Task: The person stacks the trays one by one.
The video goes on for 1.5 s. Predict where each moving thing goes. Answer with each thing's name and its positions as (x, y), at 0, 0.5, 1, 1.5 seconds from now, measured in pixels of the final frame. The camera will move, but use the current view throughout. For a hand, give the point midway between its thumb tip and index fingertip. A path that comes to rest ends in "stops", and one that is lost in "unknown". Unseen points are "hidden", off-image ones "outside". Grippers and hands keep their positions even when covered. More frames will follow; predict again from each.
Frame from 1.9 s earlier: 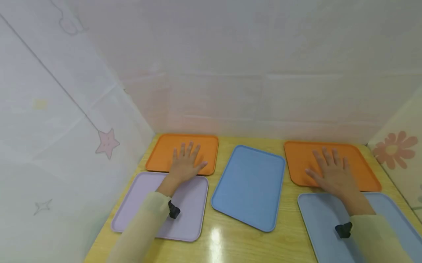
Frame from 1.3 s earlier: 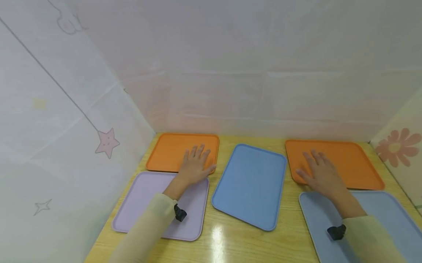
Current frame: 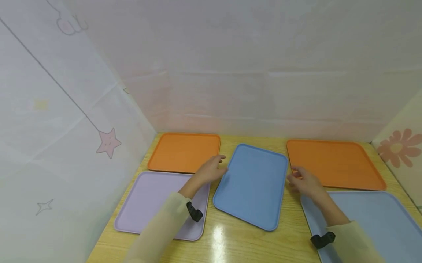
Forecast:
right hand: (284, 172) (280, 176) (278, 180) (280, 176)

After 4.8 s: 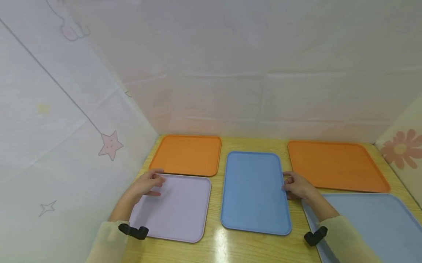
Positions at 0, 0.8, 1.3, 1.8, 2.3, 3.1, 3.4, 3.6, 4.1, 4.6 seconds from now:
lavender tray: (166, 206) (166, 206) (166, 206) (166, 206) (166, 207) (169, 208) (167, 208) (167, 208) (169, 199) (173, 188)
left hand: (159, 176) (137, 181) (128, 185) (127, 188) (129, 194) (127, 198) (125, 198) (125, 196) (123, 188) (127, 180)

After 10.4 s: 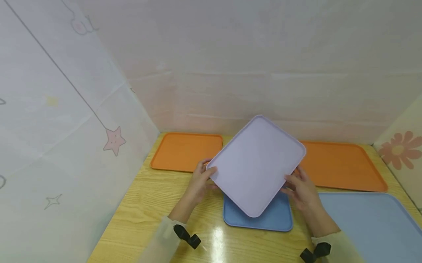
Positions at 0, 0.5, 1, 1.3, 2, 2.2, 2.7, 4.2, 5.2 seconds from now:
lavender tray: (256, 164) (253, 185) (255, 187) (256, 186) (258, 180) (258, 181) (257, 181) (257, 186) (257, 188)
left hand: (209, 163) (214, 163) (218, 171) (219, 169) (223, 166) (223, 166) (224, 167) (224, 171) (223, 175)
right hand: (284, 168) (281, 172) (281, 170) (281, 171) (282, 171) (282, 171) (280, 171) (279, 177) (279, 180)

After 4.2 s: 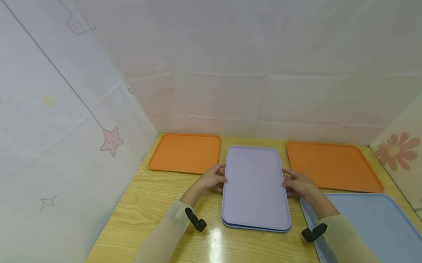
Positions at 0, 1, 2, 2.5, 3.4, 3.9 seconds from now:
left hand: (222, 172) (221, 175) (220, 174) (217, 174) (178, 157) (166, 153)

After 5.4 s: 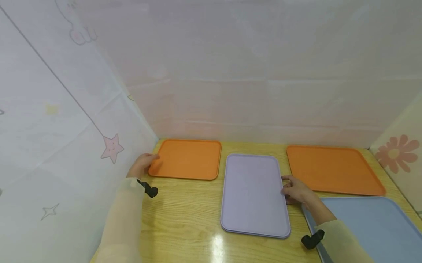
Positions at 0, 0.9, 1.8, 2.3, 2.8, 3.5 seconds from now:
left hand: (151, 157) (154, 168) (152, 160) (148, 159) (145, 156) (150, 156)

